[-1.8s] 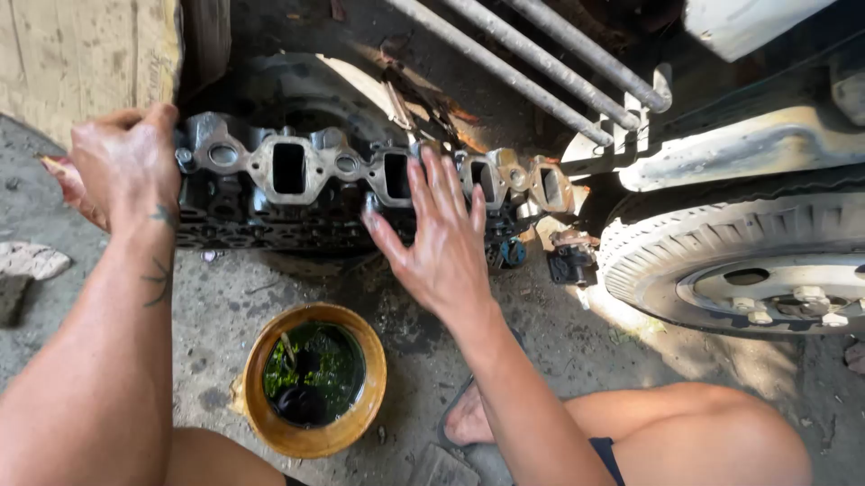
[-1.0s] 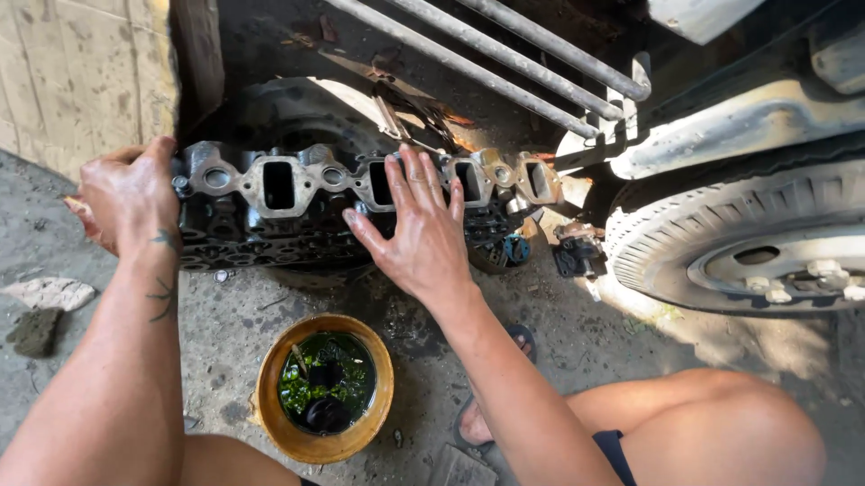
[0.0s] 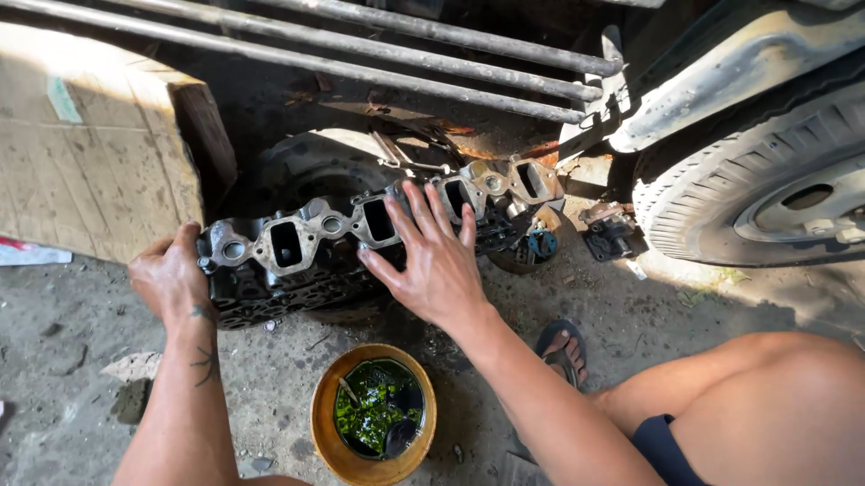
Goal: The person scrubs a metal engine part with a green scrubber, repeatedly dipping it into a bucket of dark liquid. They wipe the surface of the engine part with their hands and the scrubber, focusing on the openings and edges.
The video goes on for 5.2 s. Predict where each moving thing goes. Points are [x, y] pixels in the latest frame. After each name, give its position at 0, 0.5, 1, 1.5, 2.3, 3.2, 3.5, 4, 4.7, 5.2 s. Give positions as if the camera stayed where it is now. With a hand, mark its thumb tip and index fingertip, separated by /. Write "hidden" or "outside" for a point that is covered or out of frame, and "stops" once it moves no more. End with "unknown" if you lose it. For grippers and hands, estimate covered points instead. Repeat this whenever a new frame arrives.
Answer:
left hand: [192, 225]/[198, 251] [192, 227]/[197, 236] [192, 226]/[188, 234] [192, 225]/[192, 237] [194, 224]/[187, 234] [196, 225]/[196, 235] [193, 225]/[193, 238] [190, 223]/[182, 233] [191, 222]/[192, 238] [193, 228]/[196, 236]
right hand: [362, 255]/[387, 197] [368, 250]/[392, 195] [363, 260]/[393, 197] [373, 284]/[401, 227] [364, 268]/[391, 203] [365, 255]/[390, 200] [364, 248]/[388, 194] [369, 273]/[396, 212] [402, 254]/[398, 199] [388, 266]/[389, 207]

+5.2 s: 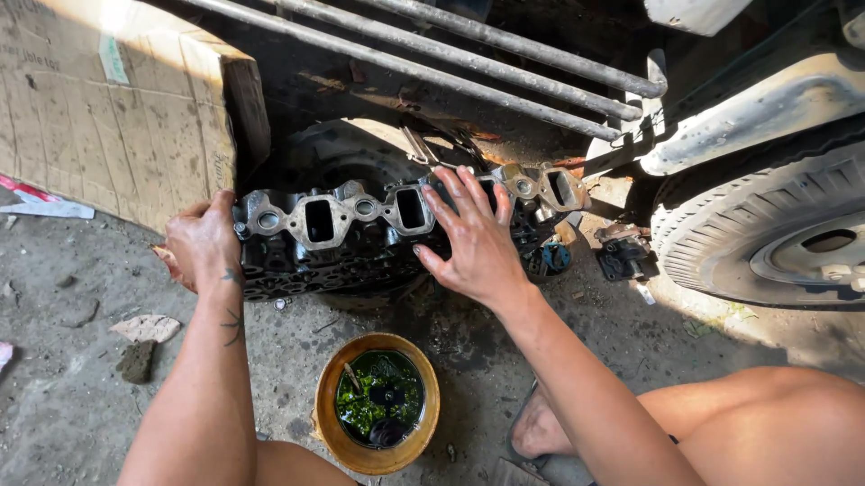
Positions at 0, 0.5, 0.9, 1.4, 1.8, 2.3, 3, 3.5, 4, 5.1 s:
small black sandpaper piece: [441, 193] [452, 202] [440, 186] [452, 198] [451, 201] [451, 212] hidden hidden hidden hidden
left hand: [227, 194]/[227, 203] [221, 190]/[211, 200] [222, 187]/[220, 197] [218, 189]/[215, 199] [224, 195]/[222, 208] [222, 186]/[227, 207] [224, 192]/[225, 227] [223, 191]/[220, 229] [223, 192]/[221, 228] [223, 191]/[225, 217]
right hand: [416, 253]/[424, 196] [429, 262]/[427, 198] [418, 248]/[417, 185] [434, 259]/[428, 199] [434, 256]/[427, 204] [433, 251]/[426, 214] [430, 226]/[426, 221] [432, 228]/[422, 228] [435, 229]/[419, 231] [449, 237]/[438, 232]

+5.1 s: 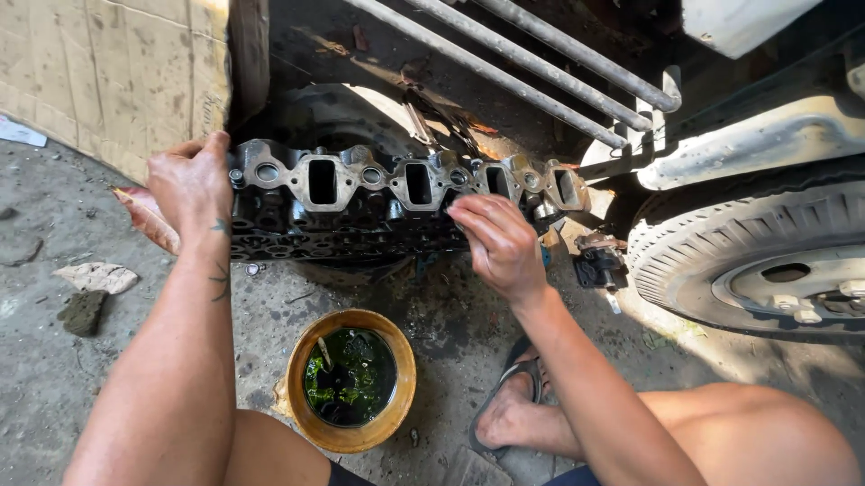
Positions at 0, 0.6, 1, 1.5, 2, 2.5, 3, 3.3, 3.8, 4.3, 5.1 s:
green scrubber sponge: hidden hidden hidden [343, 349] [348, 356] [342, 348] [345, 352] [392, 282] [488, 159] [427, 218] [422, 228]
right hand: [459, 220]/[450, 212] [359, 360]/[354, 337] [353, 401]/[352, 367] [333, 366]/[355, 333] [326, 357]/[336, 368] [351, 364]/[343, 344] [352, 370]/[335, 380] [390, 294]/[387, 266] [489, 169]/[496, 142] [435, 226]/[423, 211] [445, 228]/[425, 228]

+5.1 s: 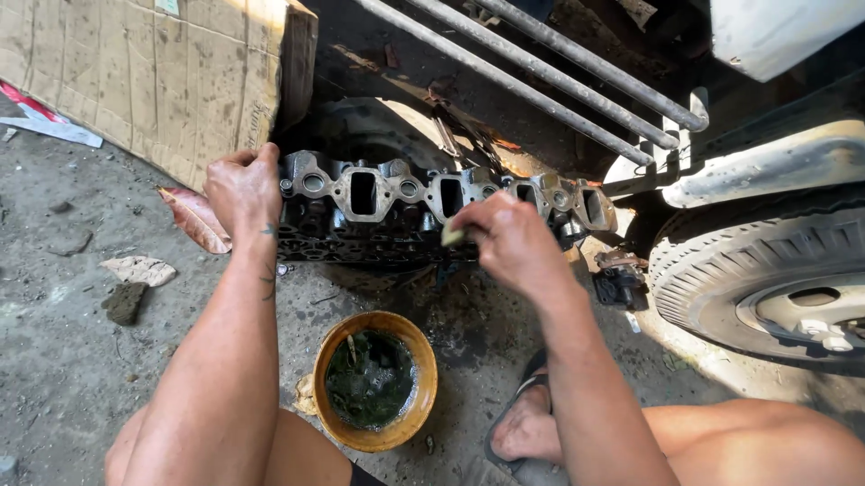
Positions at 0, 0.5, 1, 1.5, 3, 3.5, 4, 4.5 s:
green scrubber sponge: [456, 234] [482, 239] [397, 352] hidden [390, 341] [474, 265] [558, 169] [570, 203]
right hand: [476, 235]/[458, 234] [501, 239]/[485, 237] [405, 344]/[394, 357] [366, 376]/[372, 371] [389, 348]/[373, 356] [465, 267]/[473, 252] [562, 175]/[564, 155] [560, 221]/[556, 205]

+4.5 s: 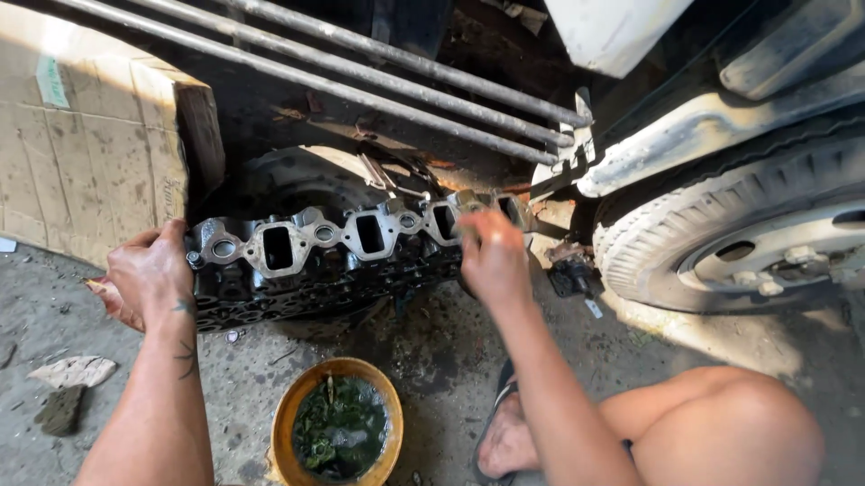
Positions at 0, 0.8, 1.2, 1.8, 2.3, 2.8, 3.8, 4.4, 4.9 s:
small black sandpaper piece: hidden hidden [328, 444] [343, 379] [352, 375] [344, 398] [437, 217] [430, 220] hidden
left hand: [176, 223]/[168, 228] [179, 225]/[179, 258] [171, 225]/[175, 258] [174, 222]/[189, 233] [176, 218]/[173, 228] [181, 218]/[174, 227] [176, 228]/[171, 231] [178, 230]/[182, 243] [180, 226]/[181, 236]
right hand: [464, 237]/[456, 223] [349, 448]/[352, 438] [347, 450]/[347, 430] [338, 380]/[333, 367] [328, 389]/[326, 376] [336, 400]/[315, 400] [455, 237]/[432, 215] [453, 233]/[427, 222] [454, 231]/[415, 225]

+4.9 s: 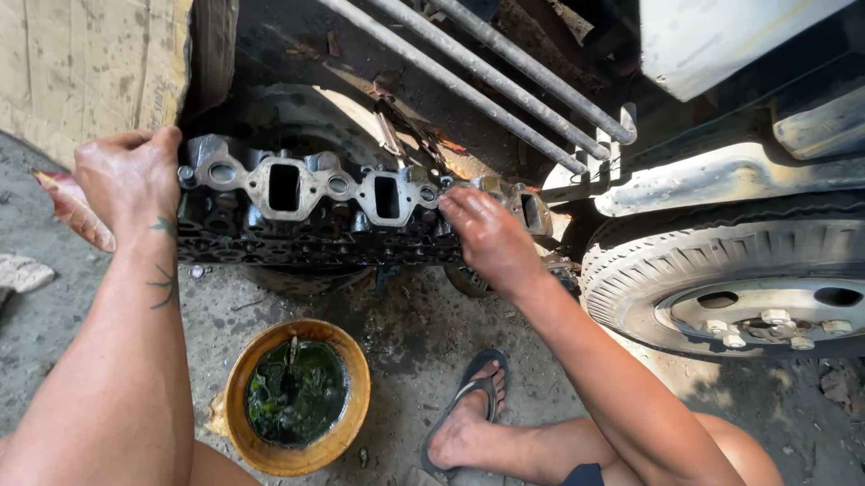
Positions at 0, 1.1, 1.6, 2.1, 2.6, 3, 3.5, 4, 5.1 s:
small black sandpaper piece: hidden hidden [454, 217] [493, 198] [470, 198] [465, 197] [461, 193] [455, 197] [451, 202]
left hand: [168, 135]/[166, 147] [168, 136]/[168, 145] [171, 138]/[173, 159] [169, 138]/[169, 150] [167, 138]/[169, 160] [166, 138]/[159, 166] [167, 133]/[167, 142] [165, 135]/[158, 160] [168, 130]/[160, 134]
right hand: [474, 219]/[436, 202] [418, 236]/[442, 189] [445, 229]/[444, 200] [482, 191]/[477, 186] [461, 196]/[458, 187] [458, 200]/[453, 183] [461, 195]/[448, 184] [458, 195]/[444, 185] [469, 202]/[441, 192]

